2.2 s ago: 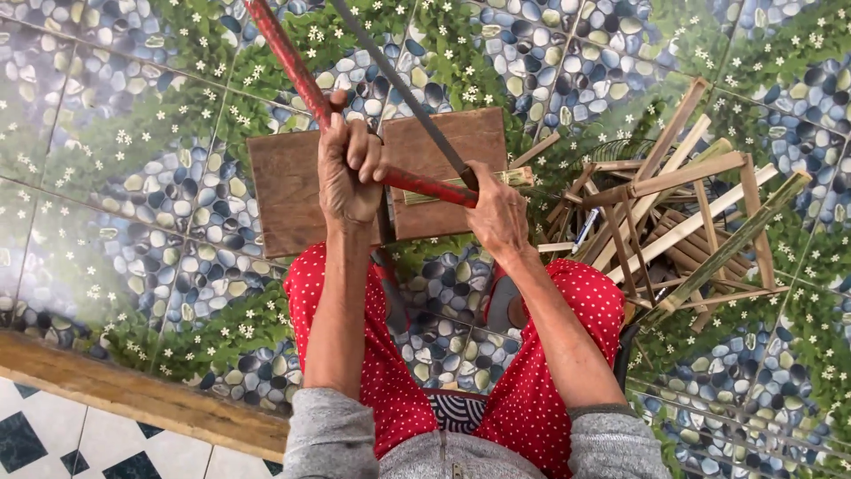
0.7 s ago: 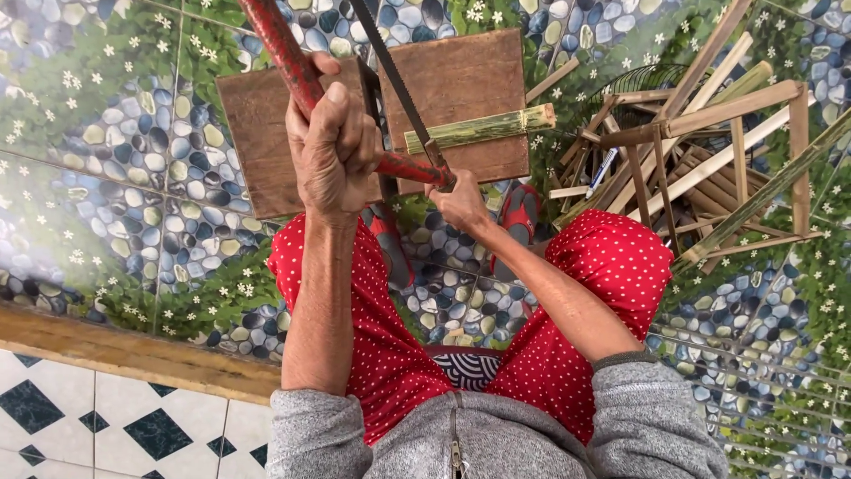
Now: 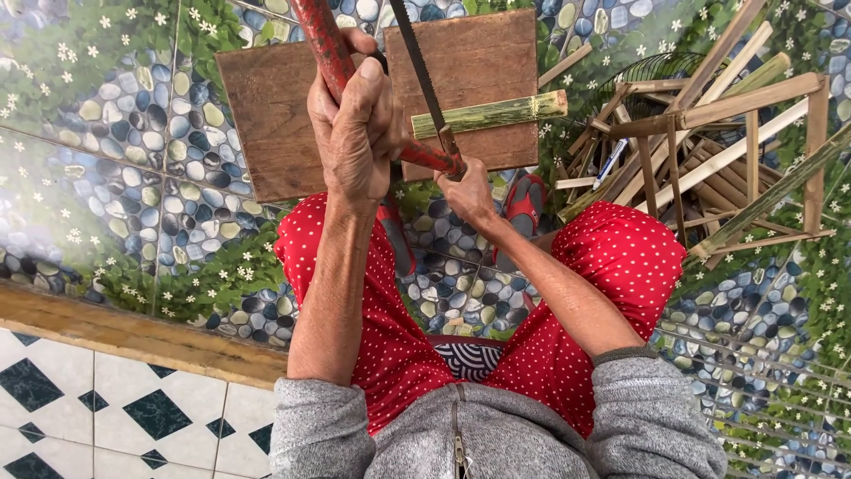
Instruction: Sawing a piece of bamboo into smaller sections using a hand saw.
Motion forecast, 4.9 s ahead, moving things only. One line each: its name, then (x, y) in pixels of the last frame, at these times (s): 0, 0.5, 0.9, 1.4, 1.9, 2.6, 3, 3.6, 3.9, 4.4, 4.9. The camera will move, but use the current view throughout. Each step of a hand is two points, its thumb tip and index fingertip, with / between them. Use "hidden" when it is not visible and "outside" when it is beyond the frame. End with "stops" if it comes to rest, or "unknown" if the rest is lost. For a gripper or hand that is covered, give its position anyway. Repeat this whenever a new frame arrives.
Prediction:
red bow saw: (328, 48) (313, 32) (237, 3) outside outside outside outside outside outside outside outside
left hand: (369, 70)/(375, 55) (369, 63)/(369, 42) (298, 38)/outside (387, 41)/(326, 4) (518, 82)/(495, 41) (474, 74)/(459, 45) (476, 93)/(468, 71) (493, 111)/(495, 85) (499, 112)/(499, 85) (511, 120)/(505, 97) (503, 121)/(500, 103)
right hand: (435, 171)/(442, 177) (445, 162)/(445, 156) (518, 129)/(518, 102) (477, 127)/(488, 108) (473, 124)/(480, 113) (499, 109)/(477, 103) (545, 70)/(537, 62) (534, 76)/(518, 53) (548, 69)/(533, 53) (531, 49)/(537, 52) (540, 60)/(542, 66)

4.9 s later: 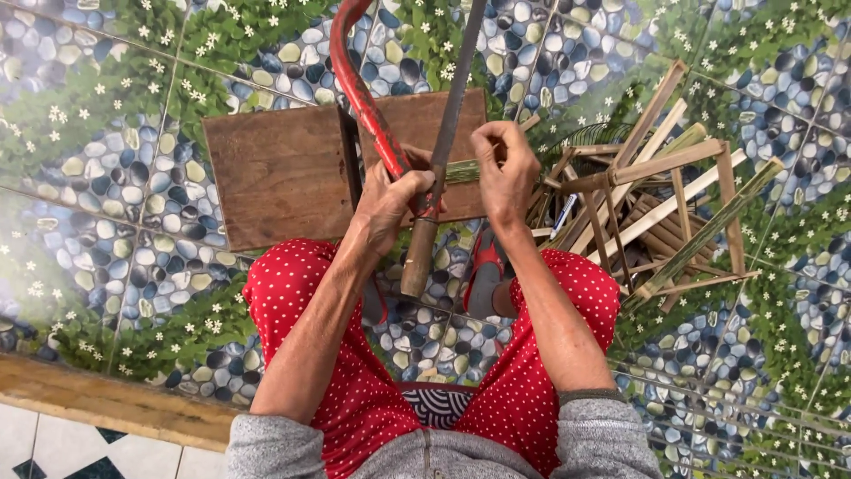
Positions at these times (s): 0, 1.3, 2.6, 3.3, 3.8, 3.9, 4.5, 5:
red bow saw: (340, 56) (411, 72) (592, 156) (576, 155) (574, 152) (577, 158) (560, 160) (565, 161)
short green bamboo piece: (464, 170) (464, 170) (441, 174) (466, 169) stops
left hand: (444, 179)/(442, 165) (501, 164)/(472, 123) (458, 187)/(451, 167) (471, 183)/(472, 160) (476, 146)/(465, 118) (495, 163)/(475, 133) (454, 137)/(448, 131) (497, 189)/(486, 144)
right hand: (478, 130)/(480, 136) (465, 184)/(477, 175) (510, 253)/(510, 251) (511, 253)/(516, 249) (511, 251)/(515, 252) (513, 252)/(517, 252) (507, 254)/(513, 255) (507, 254)/(509, 252)

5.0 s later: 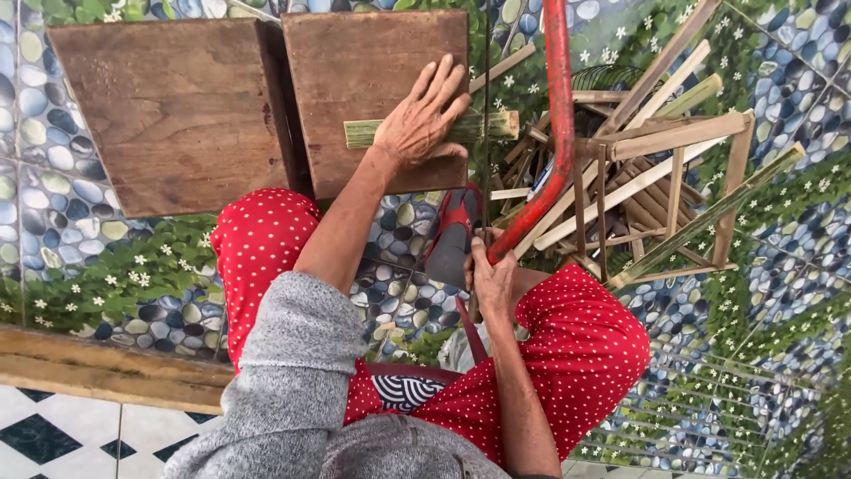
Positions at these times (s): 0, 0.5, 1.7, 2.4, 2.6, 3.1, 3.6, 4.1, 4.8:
red bow saw: (562, 130) (560, 109) (571, 104) (554, 99) (561, 137) (561, 170) (569, 144) (573, 97) (566, 158)
left hand: (473, 157)/(466, 94) (464, 139)/(461, 104) (463, 143)/(456, 106) (467, 149)/(455, 113) (465, 143)/(451, 113) (465, 143)/(453, 108) (467, 146)/(455, 107) (468, 142)/(458, 101) (465, 140)/(460, 99)
right hand: (477, 239)/(479, 235) (472, 212)/(473, 217) (469, 209)/(467, 210) (470, 199)/(470, 200) (475, 245)/(473, 244) (473, 260)/(472, 263) (474, 233)/(474, 231) (473, 190)/(491, 187) (473, 257)/(482, 273)

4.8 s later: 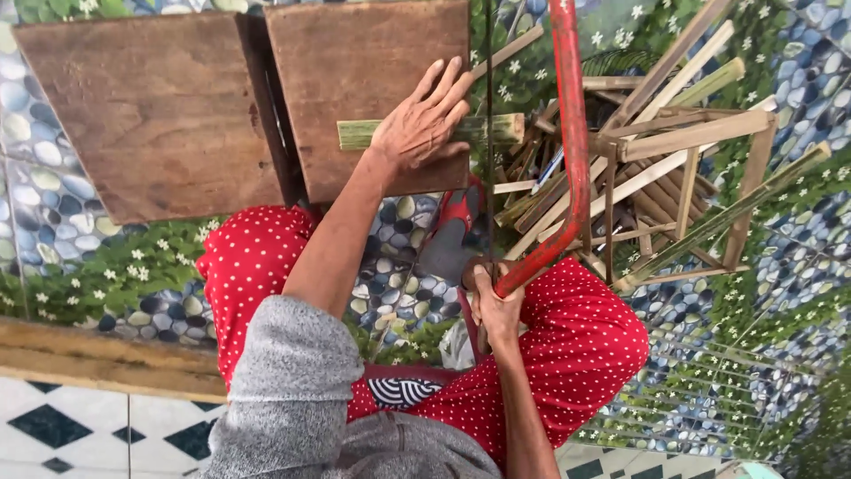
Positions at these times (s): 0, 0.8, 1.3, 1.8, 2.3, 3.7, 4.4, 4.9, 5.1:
red bow saw: (576, 166) (563, 122) (559, 72) (552, 84) (567, 135) (560, 170) (573, 88) (560, 106) (565, 156)
right hand: (477, 268)/(486, 285) (480, 231)/(487, 242) (477, 177)/(482, 179) (480, 188)/(488, 218) (480, 240)/(481, 253) (478, 269)/(486, 287) (473, 185)/(483, 210) (474, 209)/(481, 215) (480, 259)/(504, 255)

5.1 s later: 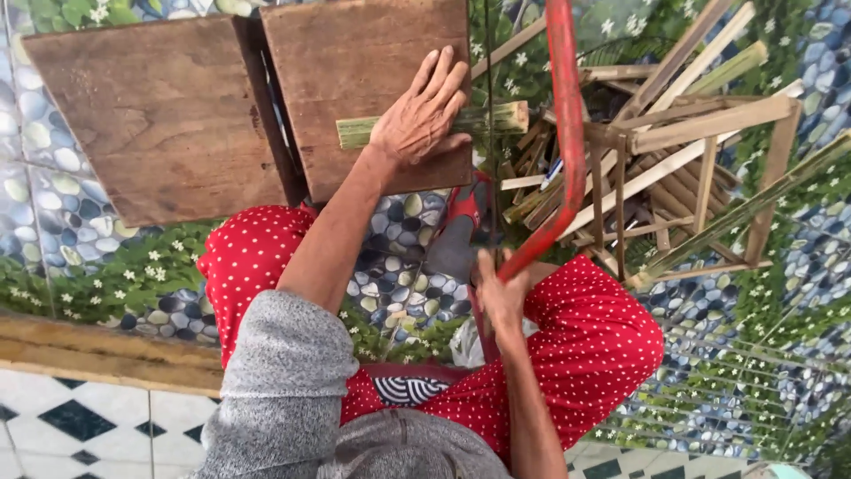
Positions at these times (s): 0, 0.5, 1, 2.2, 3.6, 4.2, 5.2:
red bow saw: (572, 146) (564, 139) (572, 101) (580, 74) (614, 73) (595, 58) (572, 58)
short green bamboo piece: (432, 125) (430, 126) (432, 126) (435, 140) (438, 150) stops
left hand: (472, 138)/(459, 91) (471, 140)/(457, 93) (472, 140)/(455, 93) (468, 105)/(440, 71) (406, 87)/(393, 52) (404, 89)/(394, 55) (399, 87)/(396, 53)
right hand: (484, 254)/(510, 249) (480, 233)/(483, 233) (479, 201)/(500, 191) (477, 188)/(482, 209) (474, 190)/(469, 185) stops

